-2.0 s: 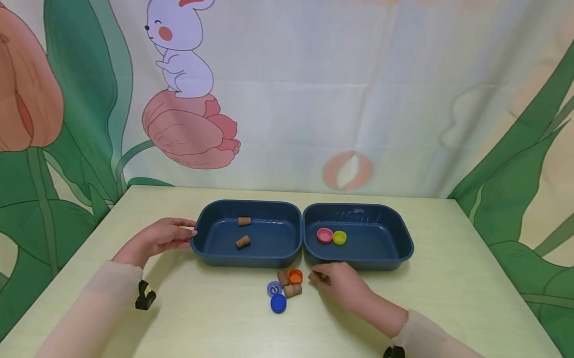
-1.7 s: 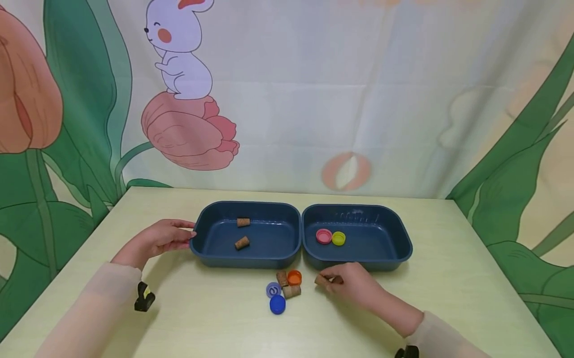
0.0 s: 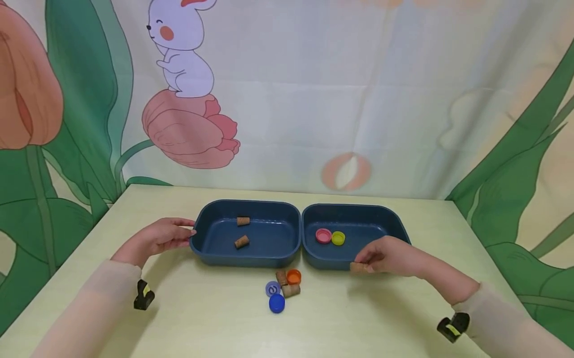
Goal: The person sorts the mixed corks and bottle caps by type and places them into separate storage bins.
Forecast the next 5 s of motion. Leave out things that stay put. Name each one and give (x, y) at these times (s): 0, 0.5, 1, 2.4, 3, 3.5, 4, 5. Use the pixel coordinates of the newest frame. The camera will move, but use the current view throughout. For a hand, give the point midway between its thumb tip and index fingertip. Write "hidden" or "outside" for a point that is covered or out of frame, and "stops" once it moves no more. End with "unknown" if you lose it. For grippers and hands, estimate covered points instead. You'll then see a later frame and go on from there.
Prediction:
brown cork: (358, 267) (362, 258) (359, 256) (325, 219) (299, 205) (279, 196) (265, 197) (248, 197)
right hand: (346, 259) (351, 251) (348, 248) (317, 212) (295, 200) (277, 192) (265, 193) (249, 192)

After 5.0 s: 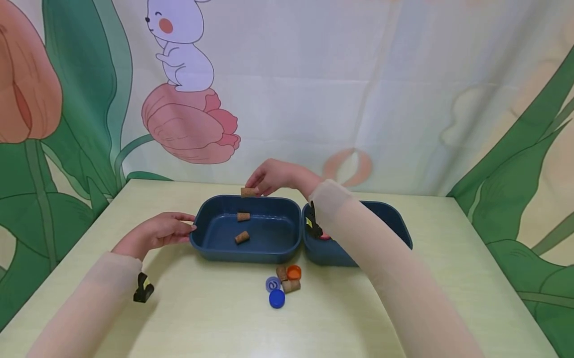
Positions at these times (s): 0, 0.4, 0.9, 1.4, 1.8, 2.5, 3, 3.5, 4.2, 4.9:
brown cork: (248, 193) (244, 199) (242, 208) (245, 215) (246, 223) (247, 224) (248, 228) (250, 229) (250, 230) (250, 224)
right hand: (249, 188) (244, 193) (243, 202) (245, 208) (247, 214) (246, 216) (249, 218) (251, 220) (249, 220) (251, 213)

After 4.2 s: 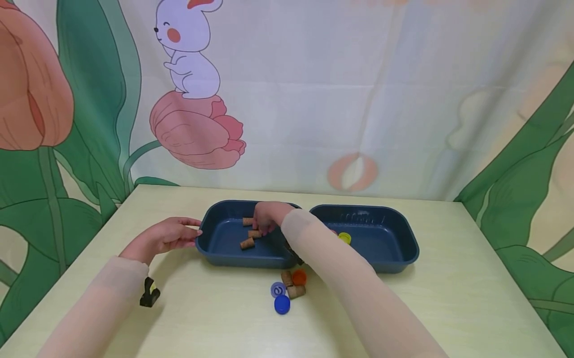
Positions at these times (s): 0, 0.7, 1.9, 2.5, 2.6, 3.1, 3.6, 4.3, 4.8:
right hand: (255, 224) (256, 217) (281, 194) (298, 256) (300, 263) (298, 277) stops

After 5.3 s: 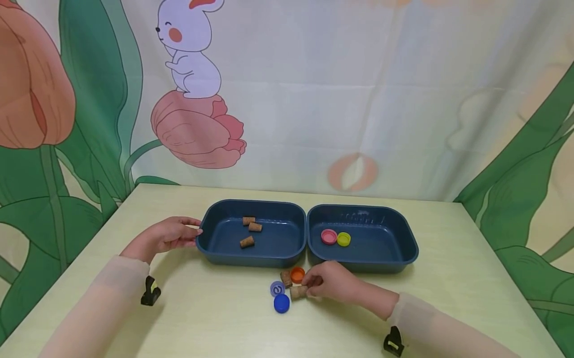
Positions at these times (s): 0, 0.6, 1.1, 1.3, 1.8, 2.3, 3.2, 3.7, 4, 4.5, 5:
light tan cork: (299, 292) (303, 282) (303, 267) (302, 262) (298, 241) (293, 224) (283, 197) (271, 193) (263, 194) (254, 201) (244, 211)
right hand: (297, 278) (302, 270) (301, 258) (301, 253) (297, 234) (292, 219) (283, 194) (273, 191) (266, 190) (256, 196) (248, 205)

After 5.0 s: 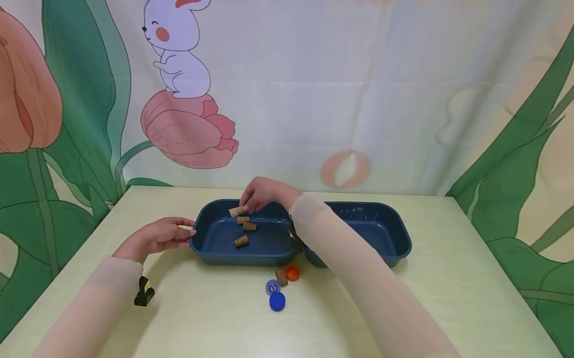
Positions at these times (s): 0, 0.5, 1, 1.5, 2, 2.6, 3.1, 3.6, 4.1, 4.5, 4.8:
light tan cork: (238, 211) (238, 219) (239, 226) (240, 231) (240, 233) stops
right hand: (241, 204) (242, 211) (242, 216) (243, 221) (243, 223) (245, 224) (244, 225) (245, 221) (247, 206) (254, 200) (266, 207)

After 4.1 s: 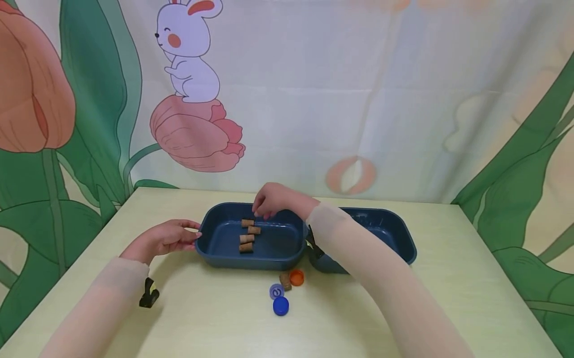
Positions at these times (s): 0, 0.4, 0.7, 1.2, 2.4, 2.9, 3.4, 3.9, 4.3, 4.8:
dark blue bottle cap: (281, 306) (281, 306) (281, 306) (281, 306) (281, 306) (280, 306) (281, 305) (282, 303) (289, 305) (305, 308)
right hand: (252, 210) (259, 203) (271, 211) (284, 234) (279, 291) (275, 292) (274, 292) (276, 291) (283, 293) (296, 296)

